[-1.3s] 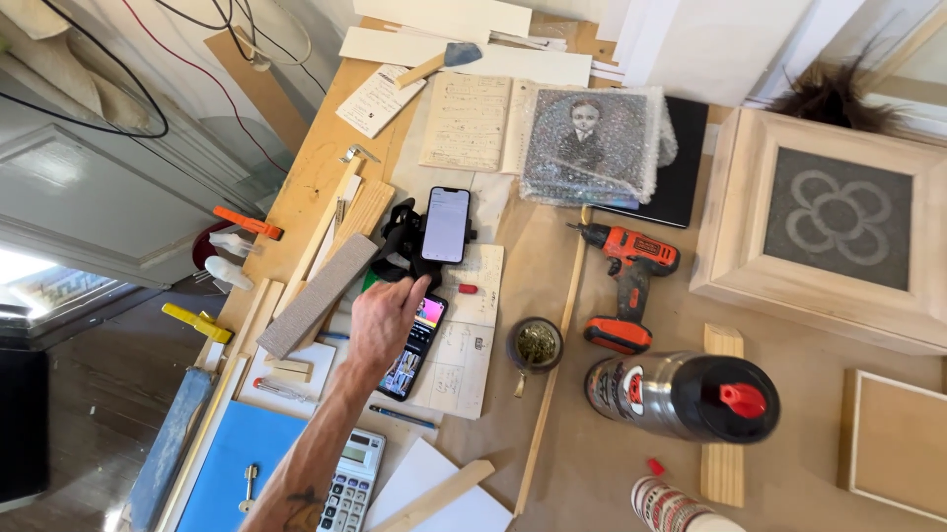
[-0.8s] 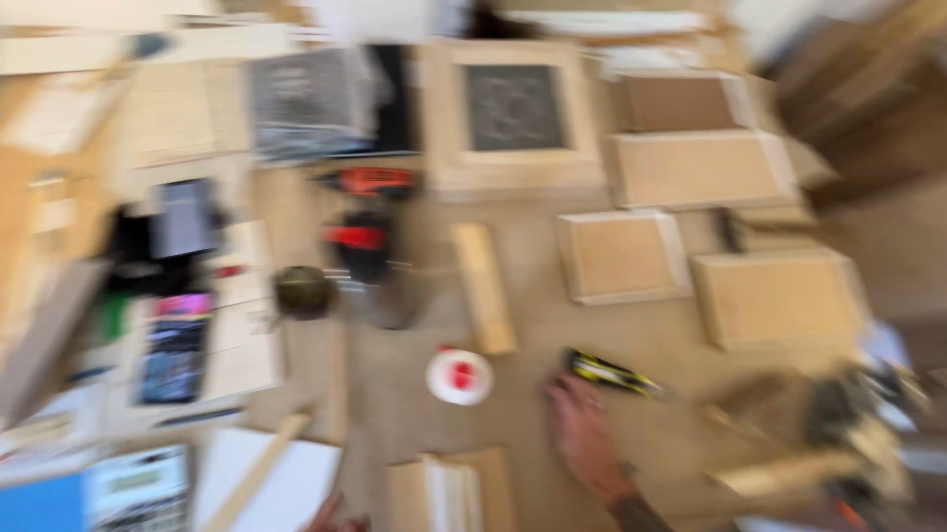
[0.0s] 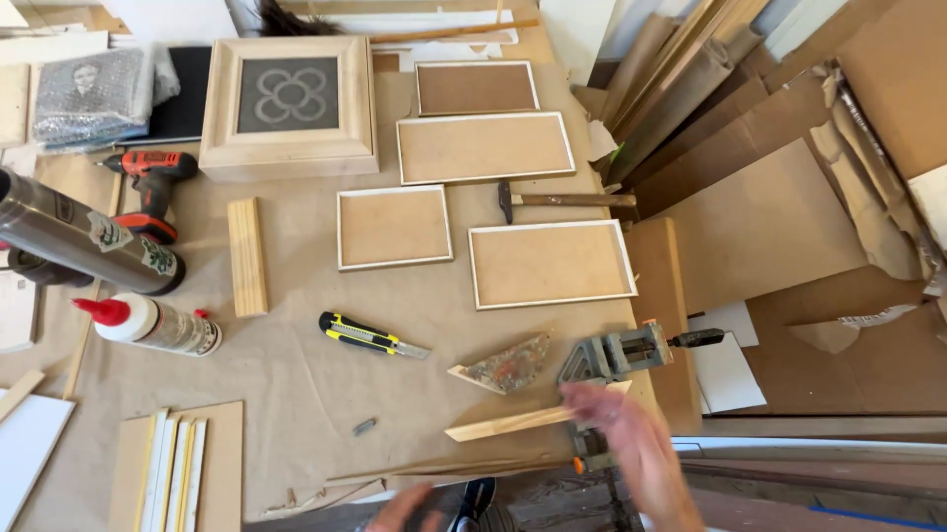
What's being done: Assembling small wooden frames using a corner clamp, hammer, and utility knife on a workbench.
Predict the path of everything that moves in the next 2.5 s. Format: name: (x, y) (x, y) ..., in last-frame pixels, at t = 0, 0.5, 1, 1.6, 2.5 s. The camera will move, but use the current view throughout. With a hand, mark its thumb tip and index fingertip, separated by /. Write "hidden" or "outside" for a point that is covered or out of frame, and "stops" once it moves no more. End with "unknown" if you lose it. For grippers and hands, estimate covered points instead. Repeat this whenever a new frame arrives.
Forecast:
wide rectangular white-edged wooden frame with tan backing: (550, 263) (550, 263) (565, 275) (499, 102) (477, 87)
left hand: (439, 515)/(431, 481) (487, 309)/(459, 292) (516, 308)/(479, 283) (434, 126)/(422, 112) (411, 106)/(408, 91)
right hand: (644, 407)/(576, 405) (633, 268)/(647, 272) (634, 275)/(641, 281) (578, 106)/(580, 103) (548, 91)/(545, 86)

